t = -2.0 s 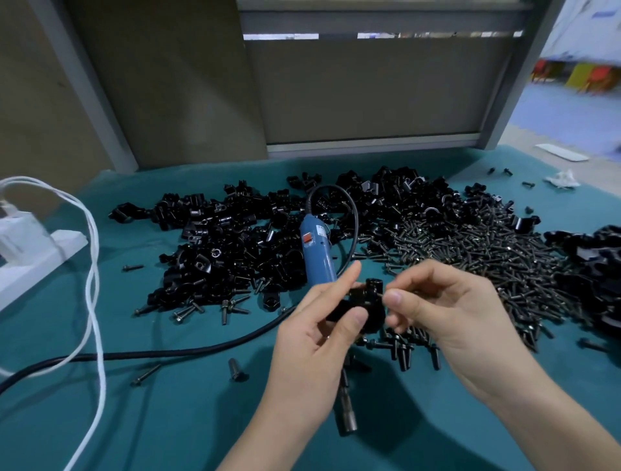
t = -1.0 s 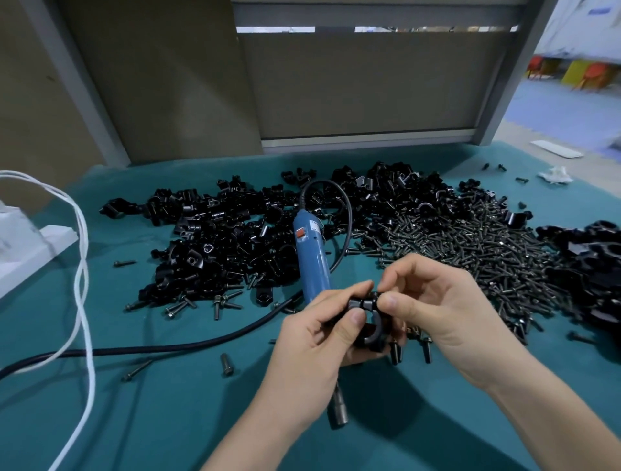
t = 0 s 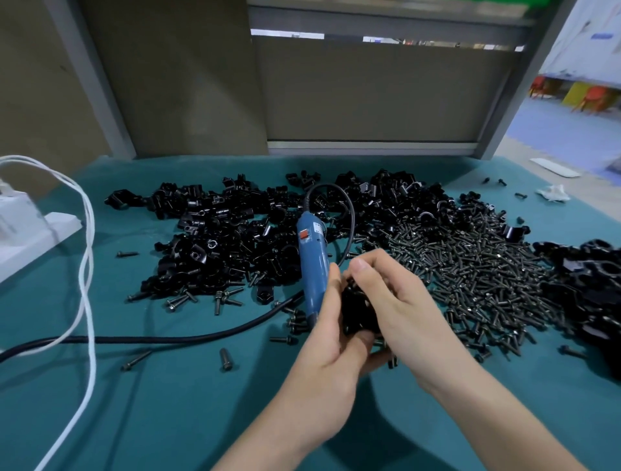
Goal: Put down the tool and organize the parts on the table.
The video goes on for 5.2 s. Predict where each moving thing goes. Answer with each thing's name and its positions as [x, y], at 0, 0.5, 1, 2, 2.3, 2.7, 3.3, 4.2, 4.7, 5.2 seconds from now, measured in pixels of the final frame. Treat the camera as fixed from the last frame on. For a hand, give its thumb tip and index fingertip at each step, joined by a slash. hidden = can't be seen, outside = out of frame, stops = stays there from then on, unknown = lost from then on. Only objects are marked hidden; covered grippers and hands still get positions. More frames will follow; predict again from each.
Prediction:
blue electric screwdriver: [314, 270] [314, 270] [314, 270] [314, 270] [314, 270] [314, 270] [314, 270] [365, 244] [401, 178] [399, 210]
black ring clamp assembly: [357, 311] [348, 304] [348, 312] [313, 315] [316, 317] [329, 324] [321, 316] [270, 302] [295, 316] [311, 346]
metal bolt: hidden hidden hidden [322, 294] [326, 298] [337, 302] [325, 288] [266, 279] [296, 294] [318, 326]
left hand: [366, 327]/[349, 255] [358, 323]/[333, 244] [375, 331]/[349, 249] [356, 297]/[340, 269] [354, 295]/[336, 288] [362, 307]/[338, 296] [355, 310]/[326, 283] [301, 288]/[272, 285] [332, 310]/[299, 294] [344, 358]/[321, 333]
right hand: [348, 263]/[341, 286] [330, 251]/[333, 281] [324, 260]/[323, 277] [308, 275]/[289, 280] [304, 273]/[308, 281] [336, 321]/[332, 307] [322, 308]/[329, 269] [343, 205]/[335, 222] [429, 110]/[380, 120] [414, 164]/[393, 173]

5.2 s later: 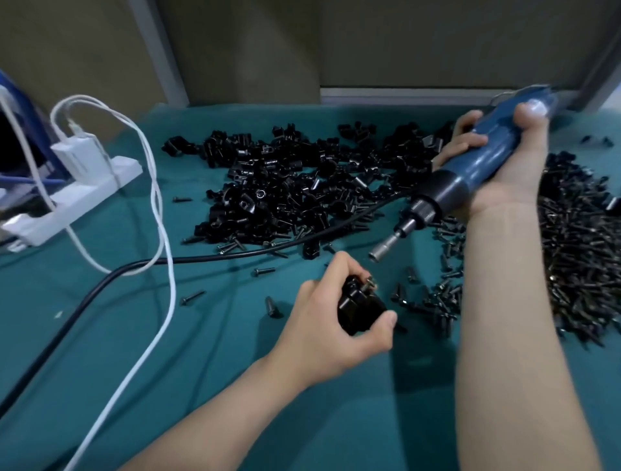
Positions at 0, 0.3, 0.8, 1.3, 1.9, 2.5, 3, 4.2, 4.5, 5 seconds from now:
blue electric screwdriver: [477, 163] [460, 170] [456, 166] [456, 166] [456, 168] [454, 169] [450, 171] [468, 171] [428, 183] [373, 224]
black ring clamp assembly: [359, 305] [352, 302] [349, 298] [344, 292] [347, 294] [347, 293] [346, 293] [326, 279] [300, 264] [286, 262]
metal bolt: [369, 286] [360, 281] [356, 275] [350, 271] hidden hidden hidden hidden hidden hidden
left hand: [395, 321]/[372, 293] [390, 311]/[363, 288] [386, 304]/[358, 286] [379, 301]/[359, 289] [382, 302]/[362, 288] [381, 299]/[360, 288] [380, 299]/[361, 287] [340, 258]/[336, 263] [295, 224]/[322, 209] [278, 215]/[310, 226]
right hand: [506, 105]/[476, 117] [486, 112]/[455, 124] [487, 103]/[454, 113] [496, 109]/[462, 111] [495, 110]/[462, 112] [493, 112]/[459, 113] [488, 113]/[455, 114] [512, 122]/[478, 116] [419, 125]/[407, 142] [380, 179]/[390, 196]

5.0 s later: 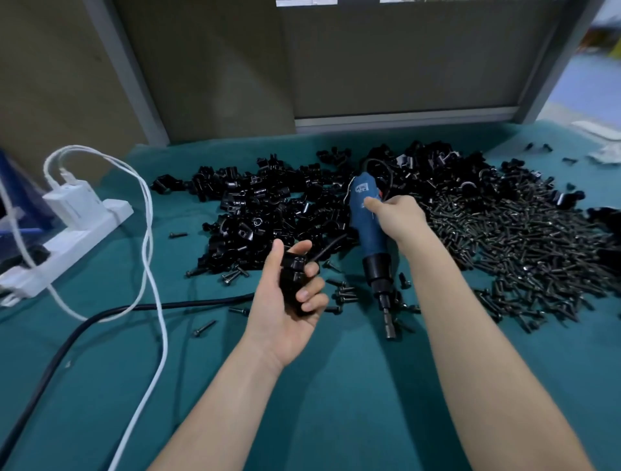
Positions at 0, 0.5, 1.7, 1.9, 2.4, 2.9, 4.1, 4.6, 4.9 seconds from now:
blue electric screwdriver: [372, 238] [354, 223] stops
black ring clamp assembly: [295, 282] [297, 285] [297, 282] [295, 281] [300, 287] [310, 288] [326, 293] [327, 295] [330, 299]
metal bolt: hidden hidden hidden [310, 263] [316, 257] [317, 266] [338, 287] [339, 280] [341, 286]
left hand: [283, 239]/[313, 246] [289, 244]/[313, 251] [288, 249]/[308, 261] [283, 245]/[305, 258] [291, 245]/[310, 259] [293, 243]/[326, 261] [316, 247]/[342, 267] [311, 252]/[340, 275] [315, 253]/[341, 281]
right hand: [365, 197]/[375, 211] [341, 260]/[327, 249] [306, 286]/[303, 265] [312, 259]/[295, 247] [320, 257]/[321, 249] [312, 262]/[321, 266] [319, 265]/[363, 295] [338, 298]/[318, 272] [339, 306]/[316, 282]

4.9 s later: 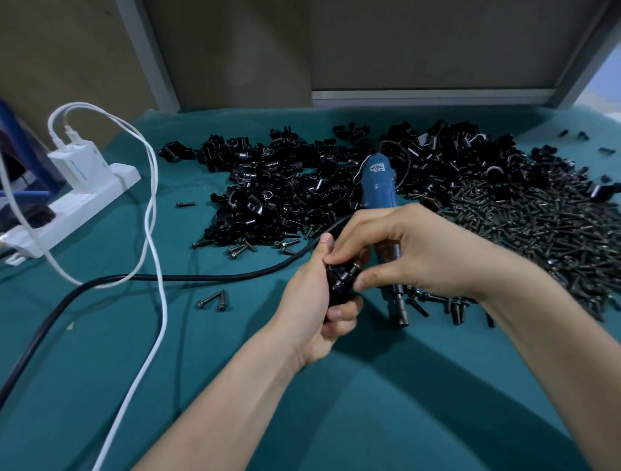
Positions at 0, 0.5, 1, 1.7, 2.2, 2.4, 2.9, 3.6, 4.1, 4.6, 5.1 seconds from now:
blue electric screwdriver: [380, 194] [383, 223] [447, 158] [475, 135] [463, 136] [463, 136] [467, 134] [460, 137] [456, 136] [455, 137] [481, 131]
black ring clamp assembly: [341, 280] [310, 264] [306, 262] [333, 281] [326, 275] [330, 275] [334, 279] [333, 279] [332, 278] [332, 279] [355, 296]
metal bolt: [354, 267] [321, 249] [316, 246] [350, 271] [340, 264] hidden hidden hidden hidden hidden hidden
left hand: [328, 231]/[354, 262] [312, 226]/[321, 245] [308, 232]/[316, 244] [336, 251]/[342, 266] [329, 245]/[339, 260] [332, 243]/[340, 260] [339, 245]/[350, 267] [336, 247]/[343, 266] [333, 247]/[338, 266] [333, 248]/[339, 262] [370, 266]/[382, 287]
right hand: [351, 287]/[328, 261] [354, 212]/[397, 198] [462, 95]/[412, 116] [488, 80]/[470, 83] [471, 83]/[455, 86] [473, 86]/[457, 88] [474, 86]/[459, 81] [465, 88]/[453, 89] [461, 90]/[447, 87] [461, 92]/[447, 94] [504, 80]/[467, 64]

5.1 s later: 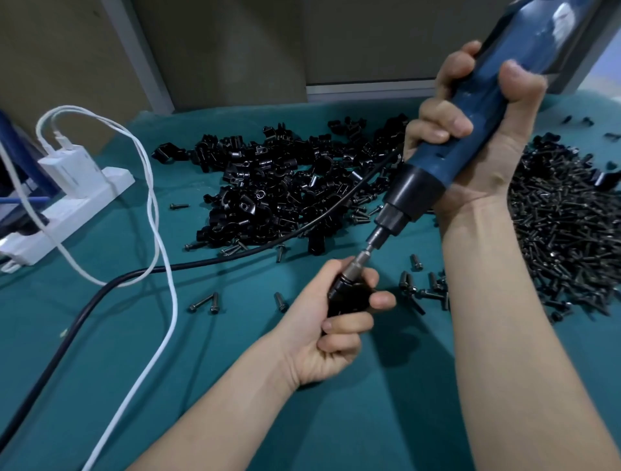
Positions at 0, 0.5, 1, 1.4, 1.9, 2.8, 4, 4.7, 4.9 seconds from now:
blue electric screwdriver: [471, 121] [463, 125] [471, 139] [501, 141] [500, 141] [451, 137] [459, 140] [466, 161] [450, 171]
black ring clamp assembly: [347, 296] [347, 297] [356, 296] [364, 294] [331, 282] [326, 271] [325, 267] [311, 263] [308, 268]
left hand: [363, 264]/[374, 286] [369, 279]/[378, 297] unknown
right hand: [490, 65]/[455, 50] [480, 73]/[448, 62] [473, 92]/[435, 63] [531, 95]/[503, 77] [577, 125]/[561, 128] [447, 86]/[448, 101] [472, 86]/[459, 90] [464, 108]/[458, 118] [432, 118]/[427, 127]

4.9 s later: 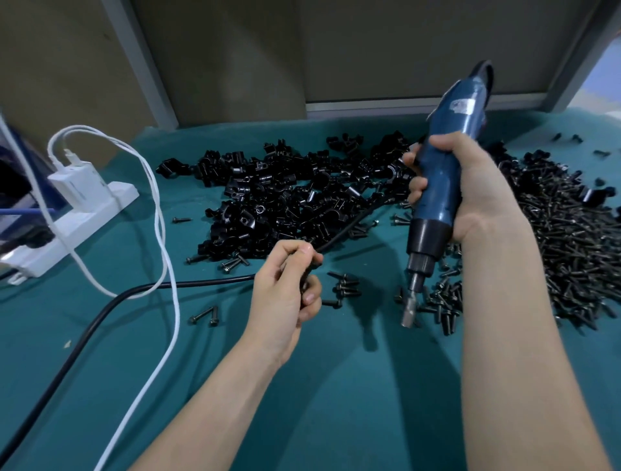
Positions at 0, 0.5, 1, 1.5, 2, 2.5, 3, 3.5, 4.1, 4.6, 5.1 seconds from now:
blue electric screwdriver: [440, 189] [384, 177] [322, 238] [332, 252] [337, 259] stops
black ring clamp assembly: [305, 282] [289, 228] [306, 245] [335, 297] [414, 274] outside outside hidden hidden hidden hidden
black clamp half: hidden hidden hidden hidden hidden hidden hidden [508, 179] [370, 161] [358, 160] [418, 250]
left hand: [305, 249]/[320, 259] [309, 238]/[286, 187] [327, 252]/[313, 203] [352, 304]/[363, 274] [437, 295]/[414, 218] outside [459, 291]/[490, 249] [411, 259]/[434, 232] [401, 254]/[420, 228] [400, 253]/[421, 229] [434, 252]/[432, 229]
right hand: [421, 140]/[418, 148] [345, 200]/[373, 182] [308, 245]/[299, 211] [328, 256]/[303, 224] [421, 271]/[417, 266] outside outside [511, 188]/[508, 174] [351, 154]/[369, 157] [342, 150]/[350, 162] [410, 260]/[431, 279]

